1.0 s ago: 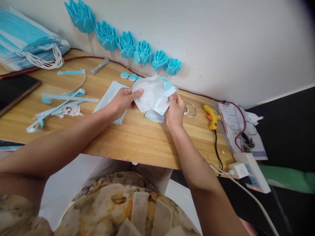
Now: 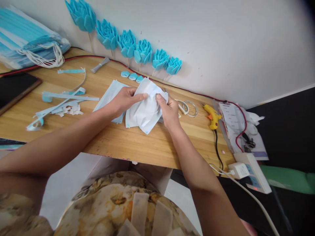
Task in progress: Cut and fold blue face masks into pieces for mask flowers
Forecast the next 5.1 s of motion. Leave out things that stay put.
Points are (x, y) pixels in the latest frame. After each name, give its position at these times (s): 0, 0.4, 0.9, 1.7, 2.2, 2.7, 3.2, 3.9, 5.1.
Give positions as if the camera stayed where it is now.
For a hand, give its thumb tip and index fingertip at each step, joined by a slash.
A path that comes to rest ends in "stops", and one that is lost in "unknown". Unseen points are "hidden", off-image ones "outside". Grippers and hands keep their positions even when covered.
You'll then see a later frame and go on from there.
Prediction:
light blue trimmed face mask: (146, 106) (146, 105) (147, 106) (147, 110) (148, 94) (148, 92) (152, 92) (150, 89) (167, 86)
left hand: (150, 93)/(145, 99) (145, 81)/(144, 97) (146, 84)/(143, 99) (155, 98)/(146, 106) (135, 80)/(131, 85) (135, 82)/(132, 84) (140, 81)/(139, 88) (132, 75)/(123, 87) (148, 92)/(148, 80)
right hand: (157, 93)/(157, 103) (161, 92)/(158, 104) (165, 91)/(161, 102) (158, 95)/(159, 102) (163, 92)/(162, 94) (175, 84)/(164, 94) (174, 86)/(174, 101) (174, 88)/(174, 101) (166, 91)/(166, 90)

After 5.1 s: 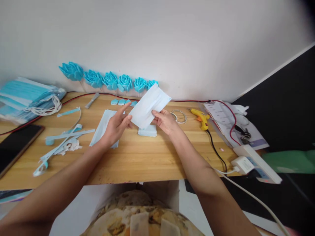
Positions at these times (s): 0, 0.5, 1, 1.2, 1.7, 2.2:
light blue trimmed face mask: (150, 106) (137, 120) (140, 119) (139, 120) (135, 114) (139, 121)
left hand: (133, 116)/(133, 105) (136, 122)/(130, 104) (135, 119)/(132, 103) (135, 115)/(138, 114) (135, 116)/(131, 118) (137, 117)/(137, 123)
right hand: (150, 110)/(151, 109) (139, 122)/(138, 118) (141, 118)/(143, 120) (141, 118)/(143, 118) (143, 114)/(145, 114) (141, 116)/(144, 121)

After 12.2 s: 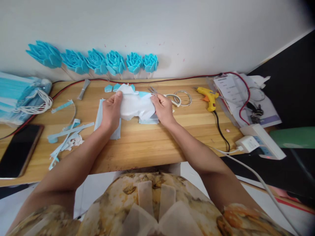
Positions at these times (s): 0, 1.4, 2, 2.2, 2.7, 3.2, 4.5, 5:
light blue trimmed face mask: (136, 104) (151, 97) (154, 102) (155, 99) (150, 96) (149, 98) (150, 95) (149, 94)
left hand: (123, 90)/(123, 103) (141, 108)/(129, 118) (145, 119)/(137, 122) (146, 114)/(139, 119) (137, 103)/(126, 120) (142, 109)/(128, 119) (144, 109)/(130, 121) (142, 108)/(131, 121)
right hand: (150, 94)/(152, 105) (167, 81)/(163, 87) (170, 79)/(164, 85) (167, 80)/(161, 84) (158, 87)/(156, 88) (153, 91)/(153, 89) (140, 106)/(143, 97) (158, 90)/(153, 88)

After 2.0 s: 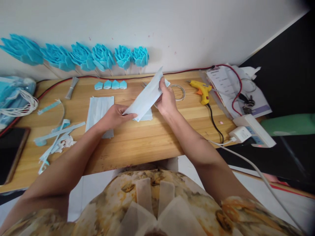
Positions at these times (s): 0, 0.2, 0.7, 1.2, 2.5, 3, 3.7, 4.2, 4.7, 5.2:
light blue trimmed face mask: (146, 98) (147, 94) (141, 91) (141, 93) (141, 90) (141, 89) (140, 87) (137, 85) (133, 85) (137, 84)
left hand: (138, 115)/(130, 119) (138, 110)/(132, 115) (128, 99)/(118, 117) (134, 105)/(121, 116) (136, 105)/(123, 119) (134, 104)/(123, 118) (137, 108)/(124, 117) (135, 105)/(123, 116) (137, 108)/(127, 109) (139, 112)/(130, 112)
right hand: (161, 73)/(156, 79) (158, 73)/(153, 78) (149, 81)/(148, 83) (144, 86)/(145, 84) (132, 102)/(135, 92) (148, 84)/(144, 83) (133, 103)/(135, 96) (147, 85)/(143, 83) (134, 101)/(135, 98) (141, 91)/(142, 91)

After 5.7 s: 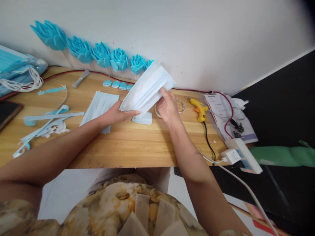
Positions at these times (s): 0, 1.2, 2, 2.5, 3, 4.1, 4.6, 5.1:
light blue trimmed face mask: (147, 89) (149, 84) (150, 85) (152, 88) (149, 90) (151, 96) (146, 111) (144, 112)
right hand: (161, 85)/(154, 86) (137, 104)/(139, 103) (145, 97)/(143, 97) (136, 106)/(138, 98) (151, 92)/(152, 93) (166, 84)/(162, 84) (163, 86)/(152, 88) (149, 93)/(151, 83)

